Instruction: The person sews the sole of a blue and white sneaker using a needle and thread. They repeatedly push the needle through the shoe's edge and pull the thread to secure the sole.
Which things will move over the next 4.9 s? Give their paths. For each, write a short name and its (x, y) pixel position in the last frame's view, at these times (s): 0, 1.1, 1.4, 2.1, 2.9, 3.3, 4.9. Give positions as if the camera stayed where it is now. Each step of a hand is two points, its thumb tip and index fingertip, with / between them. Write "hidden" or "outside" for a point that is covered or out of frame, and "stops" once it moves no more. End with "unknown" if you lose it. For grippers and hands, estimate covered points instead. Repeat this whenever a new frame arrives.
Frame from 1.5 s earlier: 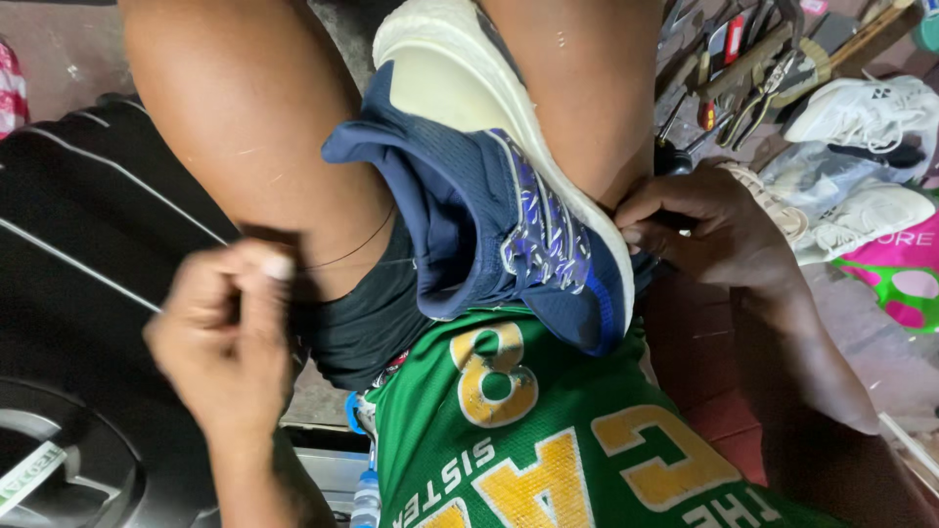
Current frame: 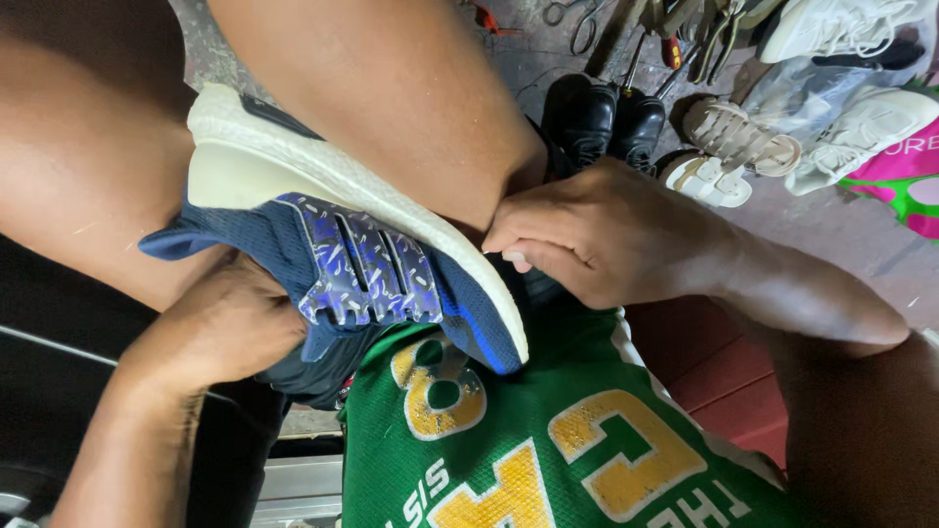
blue and white sneaker: (345, 242) (336, 234) (339, 240) (344, 234) (351, 223) (326, 212) (350, 228)
sewing needle awl: (502, 254) hidden hidden (615, 176) (631, 234) (584, 258) hidden
black thread: hidden hidden hidden hidden (551, 239) (521, 260) (551, 307)
left hand: (323, 297)/(348, 266) (368, 289)/(372, 239) (350, 299)/(353, 255) (297, 292)/(308, 285) (537, 233)/(528, 229) (488, 235)/(478, 236) (580, 305)/(554, 138)
right hand: (514, 244)/(497, 247) (495, 268)/(489, 249) (519, 263)/(507, 257) (579, 201)/(656, 196) (607, 295)/(560, 228) (554, 284)/(560, 274) (779, 53)/(773, 18)

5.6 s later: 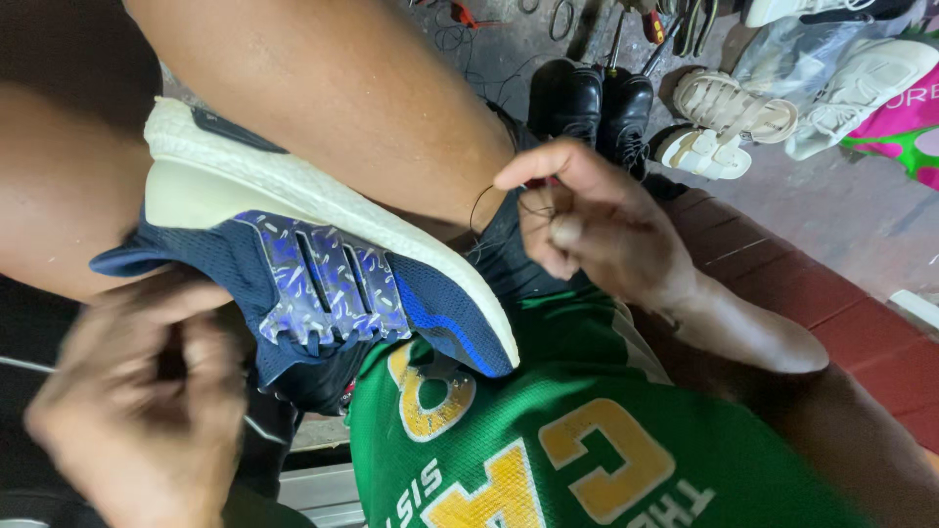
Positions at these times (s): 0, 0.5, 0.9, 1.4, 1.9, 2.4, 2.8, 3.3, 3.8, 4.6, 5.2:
blue and white sneaker: (308, 249) (312, 237) (323, 250) (312, 256) (353, 238) (384, 228) (349, 245) (333, 254) (324, 258) (312, 257) (327, 264)
sewing needle awl: (555, 213) (506, 244) (503, 246) (495, 248) (521, 236) (542, 229) (519, 244) (524, 269) (510, 277) (546, 189) (516, 201)
black thread: (481, 213) (518, 150) (187, 294) (512, 155) (229, 270) hidden hidden hidden (513, 162) (521, 160) (529, 157)
left hand: (225, 318)/(225, 290) (219, 331)/(208, 342) (158, 330)/(125, 328) (316, 314)/(299, 289) (108, 318)/(123, 375) (209, 305)/(179, 292) (317, 301)/(314, 277) (313, 299)/(323, 291) (317, 299)/(321, 295) (297, 327)/(306, 296) (265, 336)/(234, 352)
right hand: (546, 229)/(501, 185) (464, 308)/(440, 228) (466, 305)/(441, 230) (462, 311)/(430, 230) (495, 289)/(474, 208) (521, 280)/(506, 193) (490, 296)/(471, 212) (515, 314)/(486, 195) (515, 284)/(470, 228) (536, 217)/(523, 242) (474, 231)/(495, 259)

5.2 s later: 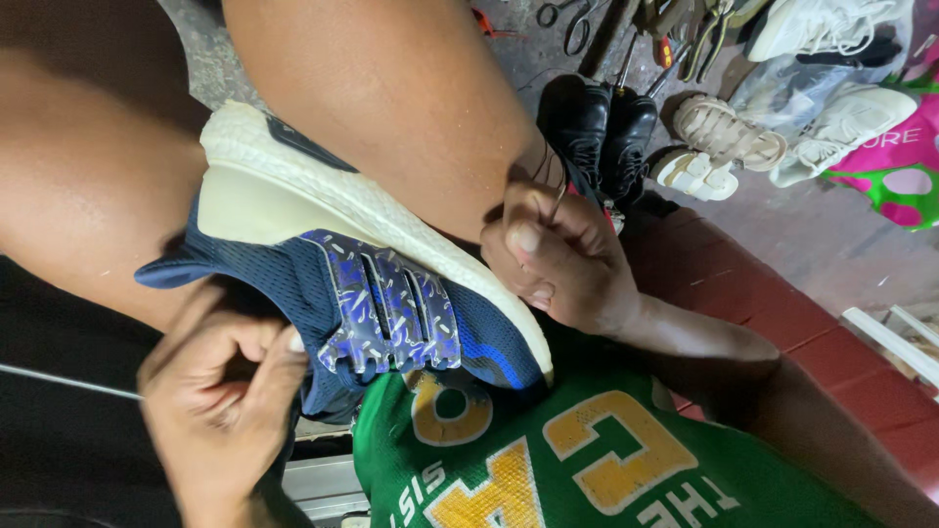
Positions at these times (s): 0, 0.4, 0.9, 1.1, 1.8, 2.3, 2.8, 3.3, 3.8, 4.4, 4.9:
blue and white sneaker: (359, 264) (342, 233) (361, 241) (355, 237) (349, 235) (306, 239) (340, 273) (313, 274) (346, 269) (334, 255) (337, 249)
sewing needle awl: (558, 205) (542, 245) (589, 185) (563, 219) (487, 323) (467, 314) hidden hidden hidden hidden hidden
black thread: (546, 158) (532, 178) (539, 133) (501, 166) stops
left hand: (291, 336)/(261, 353) (431, 327)/(387, 277) (470, 355)/(451, 291) (478, 377)/(447, 308) (485, 363)/(446, 301) (481, 336)/(437, 276) (314, 384)/(272, 339) (275, 391)/(298, 322) (330, 338)/(334, 322) (353, 309)/(347, 272) (374, 296)/(370, 267)
right hand: (517, 235)/(532, 262) (529, 267)/(526, 295) (604, 214)/(572, 216) (566, 293)/(528, 295) (535, 315)/(487, 313) (504, 308)/(471, 303) (539, 288)/(503, 286) (518, 259)/(479, 261) (525, 245)/(484, 254) (534, 250)/(490, 262) (528, 278)/(483, 268)

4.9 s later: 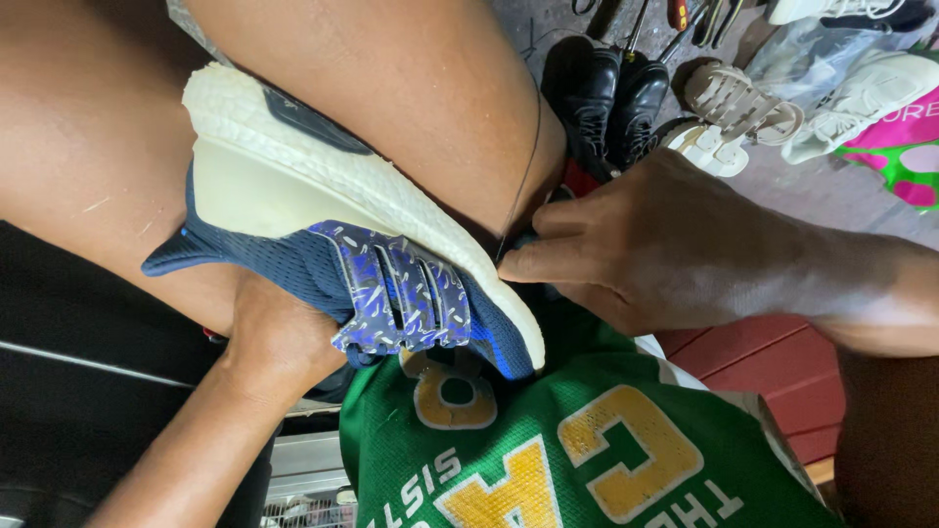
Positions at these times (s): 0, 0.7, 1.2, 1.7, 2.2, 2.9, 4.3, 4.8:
blue and white sneaker: (349, 235) (349, 230) (349, 233) (367, 235) (352, 236) (344, 239) (348, 223) (386, 237)
sewing needle awl: hidden (479, 282) (527, 268) (540, 259) (525, 266) (484, 275) (622, 211) (660, 243)
black thread: (530, 161) (530, 161) (530, 161) (554, 200) (540, 163) (527, 167) (544, 160) (541, 170)
left hand: (387, 288)/(383, 255) (396, 278)/(382, 233) (332, 310)/(346, 271) (137, 389)/(181, 386) (326, 300)/(329, 304) (394, 298)/(393, 263) (355, 308)/(349, 284) (528, 337)/(510, 288)
right hand: (556, 282)/(510, 268) (489, 281)/(515, 280) (542, 264)/(536, 261) (559, 260)/(544, 250) (553, 262)/(529, 252) (521, 283)/(503, 271) (570, 241)/(645, 205) (596, 269)/(670, 238)

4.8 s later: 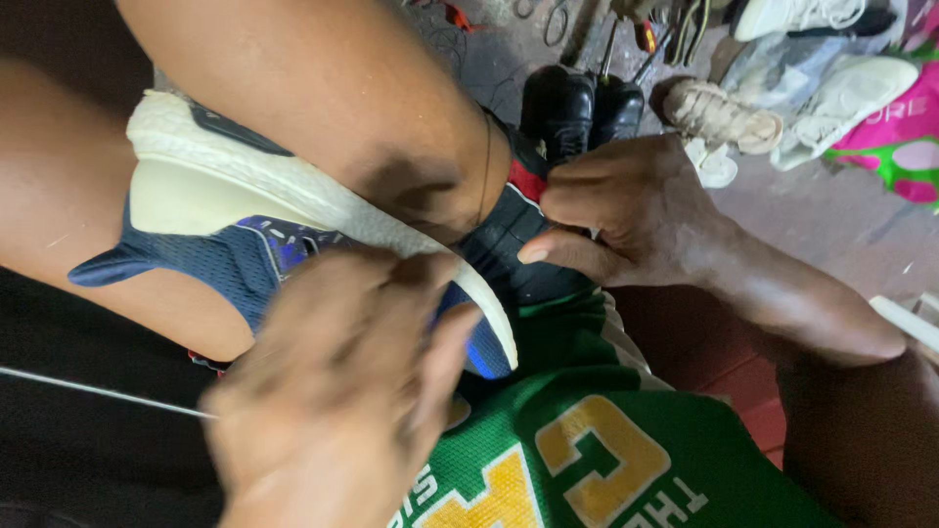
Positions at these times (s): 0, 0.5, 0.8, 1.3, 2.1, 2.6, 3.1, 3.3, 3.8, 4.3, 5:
blue and white sneaker: (286, 227) (303, 228) (284, 249) (286, 236) (296, 247) (305, 251) (302, 250) (290, 256) (312, 243) (307, 260) (315, 258)
sewing needle awl: (587, 232) (534, 225) (596, 225) (552, 250) (493, 283) (511, 259) (480, 256) (479, 255) (487, 242) (497, 266) (548, 242)
black thread: (486, 176) (500, 180) (527, 268) (503, 307) (500, 299) (319, 311) (188, 319) (145, 322) (139, 318) (129, 311) (145, 310)
left hand: (436, 317)/(414, 272) (472, 265)/(469, 212) (478, 295)/(498, 188) (505, 317)/(465, 137) (508, 290)/(473, 122) (201, 300)/(198, 292) (270, 305)/(243, 339) (158, 316)/(142, 343) (234, 322)/(220, 294) (309, 317)/(302, 303) (278, 337)/(282, 296)
right hand: (526, 260)/(600, 227) (499, 305)/(488, 254) (550, 276)/(553, 263) (624, 88)/(626, 96) (511, 258)/(482, 219) (491, 302)/(465, 226) (434, 319)/(414, 227) (432, 313)/(409, 232) (444, 304)/(419, 223) (494, 327)/(459, 205) (507, 261)/(511, 255)

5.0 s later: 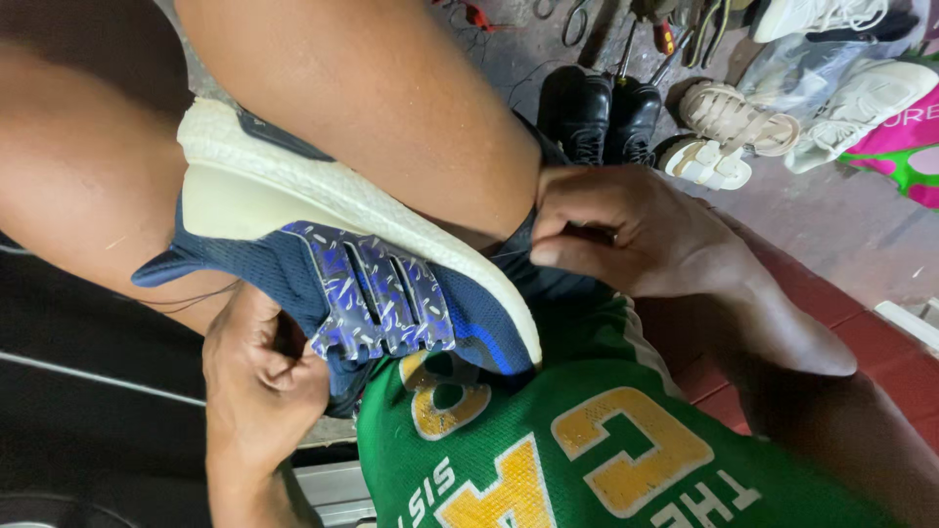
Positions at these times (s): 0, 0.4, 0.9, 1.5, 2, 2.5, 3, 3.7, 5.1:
blue and white sneaker: (345, 252) (354, 275) (340, 256) (286, 282) (289, 281) (295, 267) (317, 242) (321, 234) (306, 238)
sewing needle awl: (580, 235) (490, 208) (507, 196) (475, 283) (453, 345) (458, 322) (467, 263) hidden (470, 255)
black thread: (188, 302) (184, 324) (523, 143) (513, 163) stops
left hand: (309, 331)/(313, 290) (366, 329)/(343, 321) (328, 328)/(318, 281) (328, 373)/(304, 305) (329, 377)/(307, 302) (347, 355)/(327, 292) (400, 342)/(384, 281) (417, 329)/(393, 278) (377, 344)/(361, 299)
right hand: (539, 254)/(541, 249) (473, 240)/(497, 265) (475, 231)/(498, 258) (567, 210)/(535, 224) (489, 343)/(455, 333) (505, 320)/(462, 307) (503, 271)/(474, 251) (519, 231)/(481, 238) (479, 252)/(482, 255)

